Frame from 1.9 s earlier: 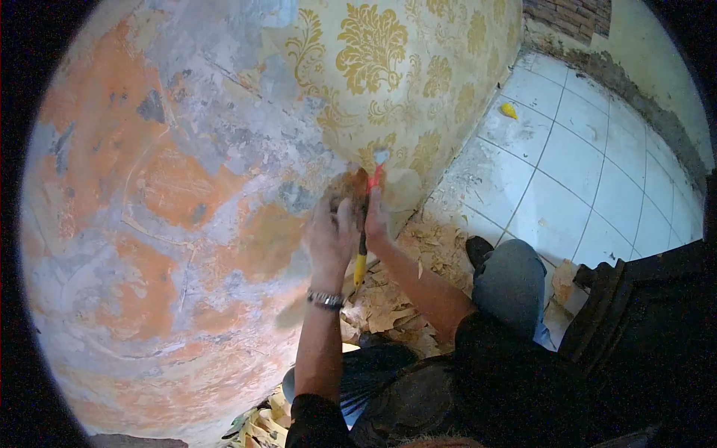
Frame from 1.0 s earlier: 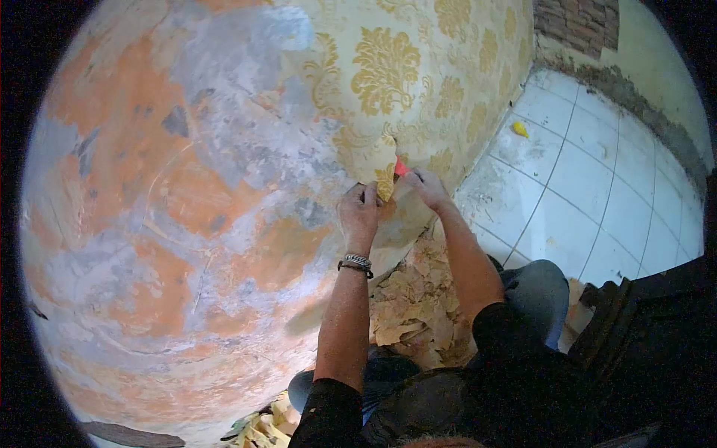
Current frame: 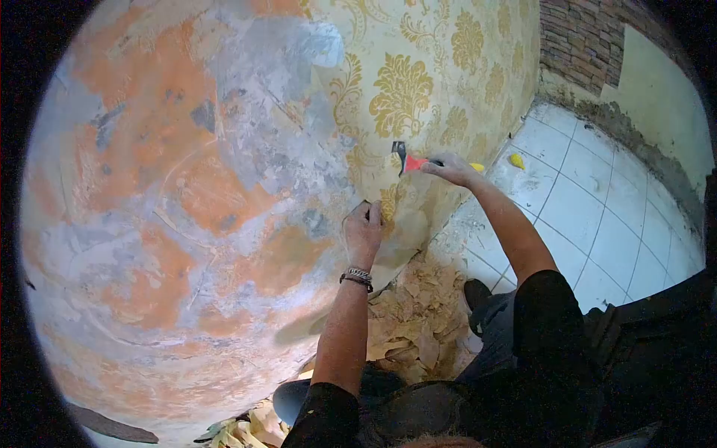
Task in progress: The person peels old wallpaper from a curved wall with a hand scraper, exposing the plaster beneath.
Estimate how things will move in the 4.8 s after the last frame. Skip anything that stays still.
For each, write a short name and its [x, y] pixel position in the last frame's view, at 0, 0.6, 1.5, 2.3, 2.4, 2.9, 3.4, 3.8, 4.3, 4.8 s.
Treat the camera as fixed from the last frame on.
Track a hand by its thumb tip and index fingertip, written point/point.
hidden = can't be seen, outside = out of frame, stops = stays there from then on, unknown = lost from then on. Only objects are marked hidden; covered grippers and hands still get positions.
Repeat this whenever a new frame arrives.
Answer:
long scraper with red, black and yellow handle: [431, 164] [430, 152] [455, 148] [428, 163] [423, 165] [417, 153] [418, 144] [439, 144] [442, 141] [435, 140]
left hand: [379, 202]/[376, 216] [376, 204]/[374, 217] [347, 289]/[347, 277] [284, 234]/[255, 207] [286, 237]/[256, 209] [290, 232]/[259, 206] unknown
right hand: [421, 167]/[430, 168] [413, 161]/[428, 159] [439, 151]/[452, 153] [415, 164]/[426, 168] [412, 170]/[425, 173] [403, 159]/[420, 155] [398, 154]/[408, 146] [423, 151]/[439, 147] [426, 150]/[443, 141] [418, 152]/[435, 140]

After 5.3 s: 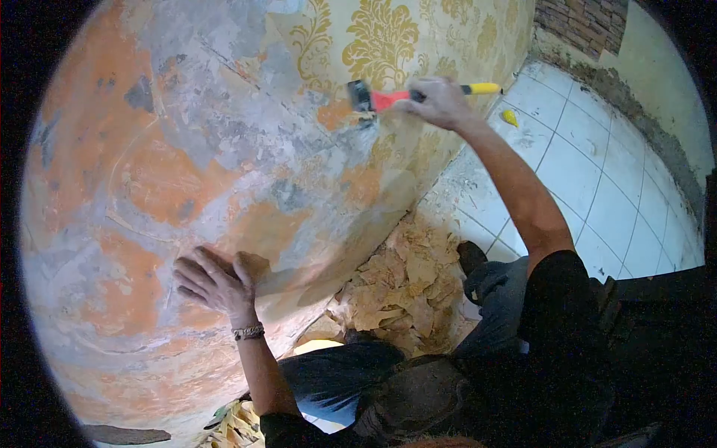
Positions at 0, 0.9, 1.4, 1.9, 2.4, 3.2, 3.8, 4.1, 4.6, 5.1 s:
long scraper with red, black and yellow handle: [419, 96] [401, 104] [408, 105] [317, 208] [332, 223] [324, 212] [329, 209] [337, 197] [348, 201] [350, 206]
left hand: [237, 250]/[197, 242] [252, 268]/[221, 257] [250, 273]/[222, 261] [266, 281]/[228, 264] [327, 313]/[308, 288] [320, 299]/[306, 276] [323, 299]/[310, 274] [326, 279]/[312, 254] [342, 284]/[328, 261] [344, 287]/[330, 264]
right hand: [402, 105]/[421, 95] [380, 122]/[400, 105] [388, 122]/[399, 104] [327, 164]/[312, 190] [343, 175]/[326, 197] [333, 165]/[321, 181] [342, 160]/[324, 173] [357, 138]/[338, 159] [368, 149]/[347, 174] [370, 152]/[350, 174]

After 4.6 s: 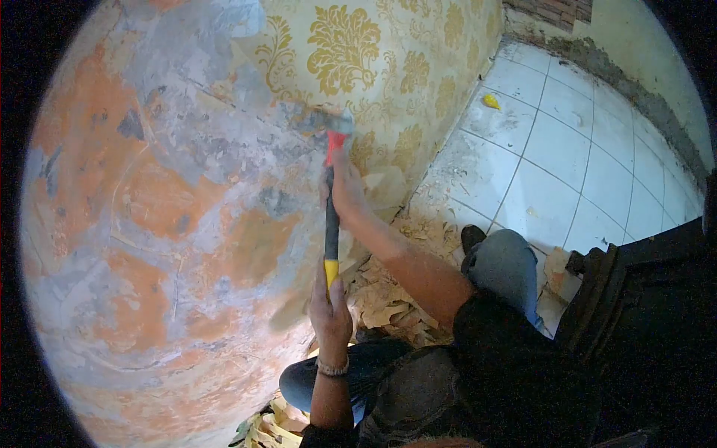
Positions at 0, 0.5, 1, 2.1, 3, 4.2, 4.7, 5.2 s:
long scraper with red, black and yellow handle: [332, 199] [335, 204] [334, 209] [339, 203] [328, 240] [332, 229] [324, 263] [321, 262]
left hand: [335, 280]/[320, 259] [339, 283]/[323, 262] [342, 289]/[325, 270] [342, 273]/[327, 253] [324, 312]/[312, 295] [323, 287]/[312, 271] [323, 326]/[309, 310] [317, 321]/[306, 305]
right hand: [343, 148]/[328, 174] [346, 150]/[331, 174] [341, 154]/[330, 180] [347, 149]/[333, 171] [336, 202]/[323, 222] [351, 183]/[332, 197] [332, 219]/[324, 238] [333, 222]/[321, 241]

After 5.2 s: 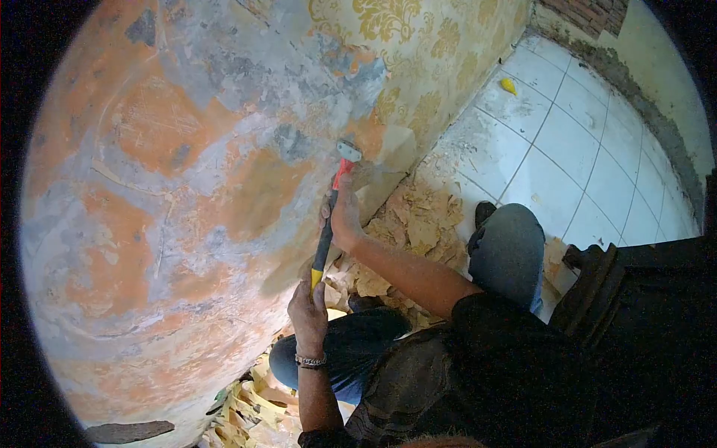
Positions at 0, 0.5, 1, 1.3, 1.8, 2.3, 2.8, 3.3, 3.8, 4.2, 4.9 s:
long scraper with red, black and yellow handle: [329, 218] [360, 177] [345, 215] [343, 213] [369, 180] [334, 228] [366, 187] [343, 220] [370, 185] [352, 219] [378, 196]
left hand: [318, 284]/[308, 265] [345, 239]/[333, 221] [338, 280]/[325, 262] [335, 279]/[321, 263] [355, 235]/[344, 218] [325, 288]/[312, 272] [351, 238]/[340, 221] [333, 284]/[322, 266] [355, 231]/[344, 218] [343, 273]/[332, 259] [370, 245]/[358, 232]
right hand: [347, 175]/[330, 195] [383, 132]/[365, 150] [364, 169]/[344, 189] [359, 171]/[342, 190] [392, 137]/[370, 152] [355, 181]/[336, 200] [392, 146]/[369, 162] [362, 181]/[342, 200] [391, 147]/[370, 161] [368, 184]/[354, 196] [391, 164]/[376, 178]

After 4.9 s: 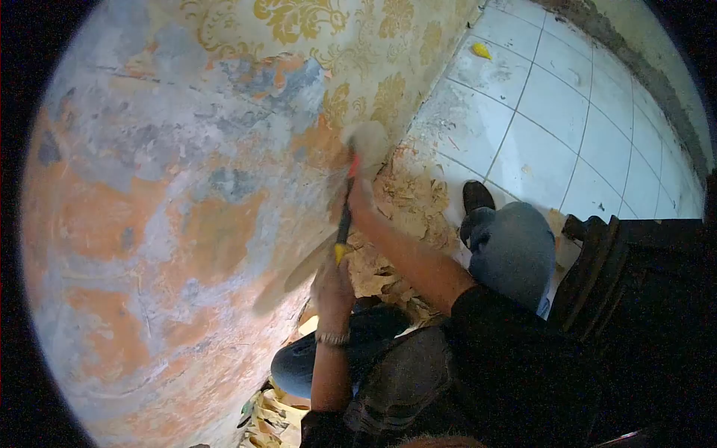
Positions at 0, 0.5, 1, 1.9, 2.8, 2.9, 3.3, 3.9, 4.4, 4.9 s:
long scraper with red, black and yellow handle: [347, 204] [360, 186] [307, 246] [320, 204] [311, 212] [317, 194] [311, 204] [319, 196] [326, 184] [328, 175]
left hand: [345, 260]/[332, 248] [352, 230]/[341, 222] [307, 312]/[292, 298] [319, 270]/[305, 253] [316, 283]/[300, 269] [320, 261]/[303, 244] [318, 273]/[300, 257] [327, 269]/[309, 253] [327, 251]/[310, 237] [327, 233]/[312, 220]
right hand: [358, 164]/[344, 182] [376, 145]/[361, 162] [312, 211]/[304, 223] [322, 160]/[317, 174] [306, 168]/[305, 181] [318, 144]/[315, 159] [313, 156]/[307, 169] [316, 143]/[311, 159] [330, 136]/[322, 147] [334, 126]/[329, 138]

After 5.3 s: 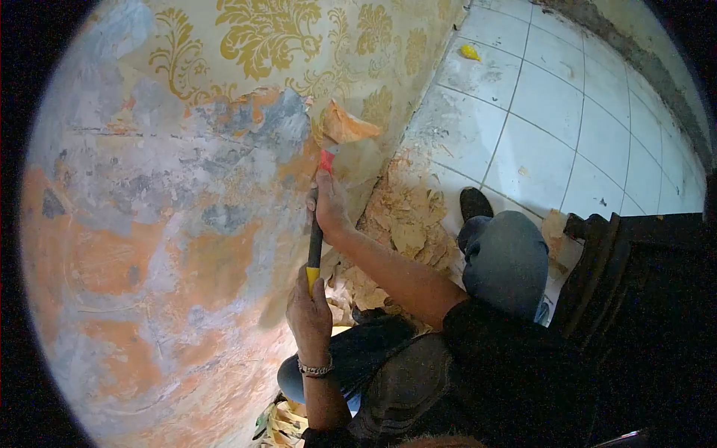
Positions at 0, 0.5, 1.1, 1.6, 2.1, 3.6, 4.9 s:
long scraper with red, black and yellow handle: [316, 218] [325, 210] [336, 199] [334, 204] [311, 221] [349, 197] [393, 174]
left hand: [316, 281]/[303, 268] [325, 270]/[313, 259] [333, 256]/[319, 246] [335, 262]/[323, 252] [321, 290]/[307, 278] [317, 130]/[308, 124] [352, 114]/[348, 95]
right hand: [321, 171]/[313, 187] [333, 162]/[325, 180] [347, 157]/[335, 174] [341, 160]/[329, 177] [310, 175]/[308, 190] [337, 157]/[334, 171] [405, 137]/[400, 137]

